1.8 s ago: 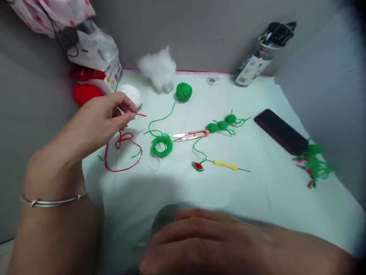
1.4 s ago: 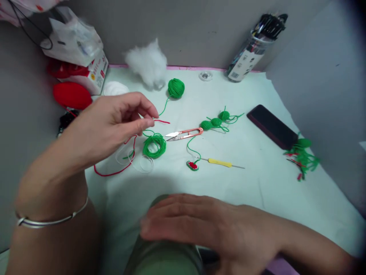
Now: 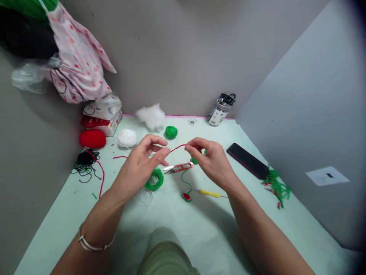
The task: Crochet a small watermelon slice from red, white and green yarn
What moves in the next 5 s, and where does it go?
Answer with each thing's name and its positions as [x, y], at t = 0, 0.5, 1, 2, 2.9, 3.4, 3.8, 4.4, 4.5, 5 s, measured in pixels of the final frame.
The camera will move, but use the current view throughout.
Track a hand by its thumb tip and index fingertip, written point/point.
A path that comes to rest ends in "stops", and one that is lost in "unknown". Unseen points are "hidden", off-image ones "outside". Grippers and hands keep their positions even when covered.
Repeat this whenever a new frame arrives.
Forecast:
red yarn strand being crocheted: [176, 148] [182, 158] [182, 167] [186, 163] [174, 161] [177, 162] [179, 166] [182, 165] [184, 166] [180, 161]
yellow-handled crochet hook: [210, 193] [210, 193] [210, 193] [210, 193] [219, 199] [226, 175] [206, 174] [244, 188] [231, 180] [215, 160]
left hand: [172, 149]/[170, 146] [183, 159]/[189, 172] [173, 147]/[169, 155] [183, 150]/[186, 153] [172, 152]/[175, 149] [177, 155]/[180, 151] [178, 155]/[181, 151] [186, 155]/[186, 146] [188, 157]/[188, 147] [188, 162]/[190, 153]
right hand: [185, 148]/[184, 155] [188, 166]/[189, 177] [190, 165]/[190, 175] [189, 173]/[190, 182] [225, 194]/[224, 198] [197, 169]/[198, 171] [178, 168]/[181, 179] [208, 175]/[207, 182] [198, 168]/[197, 175] [183, 153]/[184, 155]

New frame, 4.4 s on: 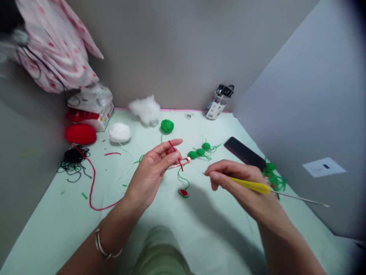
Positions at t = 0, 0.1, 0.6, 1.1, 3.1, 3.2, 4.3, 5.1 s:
red yarn strand being crocheted: [179, 160] [181, 162] [178, 156] [184, 158] [155, 144] [155, 144] [156, 145] [152, 143]
yellow-handled crochet hook: [247, 184] [233, 176] [215, 155] [215, 158] hidden [182, 236] hidden [247, 205]
translucent green water bottle: [160, 254] [160, 254] [160, 254] [160, 254] hidden [143, 239] [240, 98] [242, 96]
left hand: [183, 150]/[183, 140] [186, 151]/[186, 141] [186, 157]/[189, 148] [186, 156]/[192, 152] [159, 139]/[156, 133] [158, 139]/[154, 133] [159, 138]/[154, 136] [155, 136]/[149, 131]
right hand: [208, 171]/[206, 178] [197, 164]/[195, 171] [180, 147]/[182, 150] [182, 156]/[190, 153] unknown

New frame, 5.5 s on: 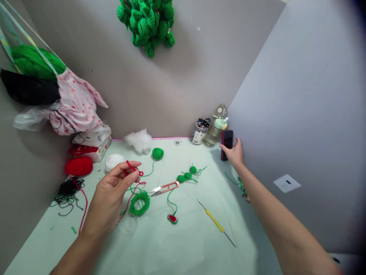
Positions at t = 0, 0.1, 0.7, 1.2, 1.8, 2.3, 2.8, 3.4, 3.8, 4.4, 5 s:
red yarn strand being crocheted: [140, 174] [140, 173] [147, 179] [152, 182] [151, 180] [154, 187] [157, 191] [158, 191] [155, 189] [154, 185] [153, 182]
yellow-handled crochet hook: [214, 221] [214, 221] [196, 210] hidden [133, 195] [133, 188] [136, 184] [163, 169] [160, 167] [140, 177] [142, 205]
black smartphone: [227, 144] [224, 145] [210, 147] stops
left hand: [141, 169]/[139, 163] [141, 169]/[139, 164] [148, 173]/[147, 168] [150, 175]/[149, 165] [153, 176]/[151, 167] [160, 186]/[161, 174] [164, 193]/[161, 189] [161, 188]/[161, 185] [156, 185]/[158, 179] [155, 182]/[159, 174] [158, 181]/[163, 170]
right hand: [217, 146]/[220, 143] [218, 143]/[221, 141] [207, 216]/[208, 221] [183, 183]/[170, 181] [171, 190]/[156, 186] [166, 193]/[152, 189] [173, 191]/[159, 194] [182, 170]/[171, 181] [178, 166]/[171, 176] [164, 184]/[154, 185] [166, 192]/[150, 186]

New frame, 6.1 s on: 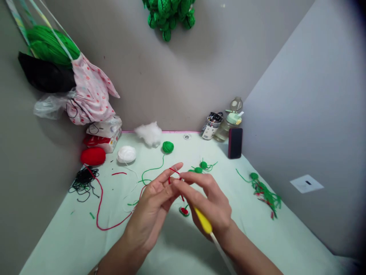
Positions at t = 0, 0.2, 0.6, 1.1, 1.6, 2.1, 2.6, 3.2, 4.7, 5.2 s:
red yarn strand being crocheted: [175, 178] [175, 180] [179, 176] [181, 182] [179, 182] [180, 181] [177, 180] [177, 179] [177, 181] [180, 183]
yellow-handled crochet hook: [202, 218] [227, 177] [214, 209] [214, 170] [206, 228] [220, 184] [228, 183] [235, 187] [230, 191] [226, 178]
left hand: [181, 177]/[180, 163] [175, 174]/[176, 163] [186, 180]/[182, 163] [183, 179]/[182, 165] [183, 179]/[180, 163] [183, 181]/[184, 167] [179, 178]/[180, 167] [178, 177]/[178, 169] [180, 179]/[178, 178] [184, 181]/[182, 172]
right hand: [190, 190]/[175, 182] [209, 175]/[199, 177] [190, 185]/[177, 180] [201, 170]/[191, 175] [187, 193]/[171, 191] [196, 180]/[186, 182] [205, 178]/[193, 179] [211, 180]/[200, 179] [206, 185]/[192, 186] [209, 175]/[198, 179]

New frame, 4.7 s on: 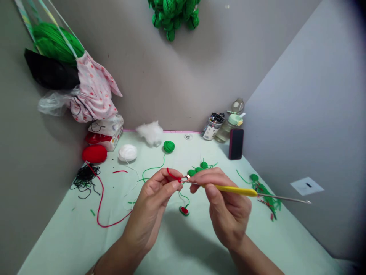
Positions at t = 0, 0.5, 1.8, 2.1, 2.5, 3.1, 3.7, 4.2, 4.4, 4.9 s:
yellow-handled crochet hook: [232, 190] [228, 177] [227, 186] [223, 172] [221, 211] [221, 188] [227, 178] [228, 189] [223, 178] [227, 177]
left hand: [181, 177]/[180, 177] [186, 180]/[184, 170] [186, 180]/[184, 162] [183, 179]/[183, 163] [183, 178]/[183, 166] [179, 174]/[185, 167] [179, 175]/[179, 167] [182, 176]/[181, 163] [183, 177]/[175, 156] [183, 176]/[181, 161]
right hand: [207, 184]/[194, 184] [211, 174]/[200, 178] [199, 178]/[191, 176] [209, 173]/[196, 177] [197, 188]/[184, 184] [195, 183]/[186, 184] [211, 174]/[201, 175] [203, 180]/[192, 179] [202, 177]/[192, 179] [210, 177]/[197, 179]

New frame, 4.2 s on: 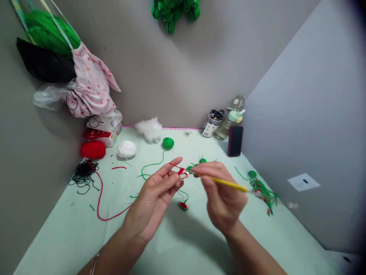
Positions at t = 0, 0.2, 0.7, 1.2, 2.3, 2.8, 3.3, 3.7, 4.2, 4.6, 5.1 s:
red yarn strand being crocheted: [181, 172] [181, 175] [183, 177] [182, 175] [181, 176] [182, 177] [183, 179] [183, 179] [184, 177] stops
yellow-handled crochet hook: [227, 183] [222, 172] [226, 171] [231, 179] [224, 170] [222, 175] [223, 176] [222, 177] [222, 189] [227, 192] [222, 176]
left hand: [181, 171]/[180, 159] [182, 172]/[174, 152] [182, 171]/[180, 156] [181, 172]/[180, 157] [182, 173]/[182, 159] [182, 175]/[179, 152] [186, 175]/[170, 146] [187, 180]/[175, 150] [186, 175]/[181, 161] [183, 172]/[177, 158] [186, 175]/[181, 161]
right hand: [202, 175]/[191, 173] [201, 172]/[190, 174] [209, 171]/[196, 173] [204, 176]/[192, 176] [207, 168]/[199, 168] [200, 172]/[191, 173] [198, 174]/[190, 175] [198, 175]/[188, 176] [194, 177]/[185, 174] [197, 183]/[184, 180] [201, 173]/[190, 175]

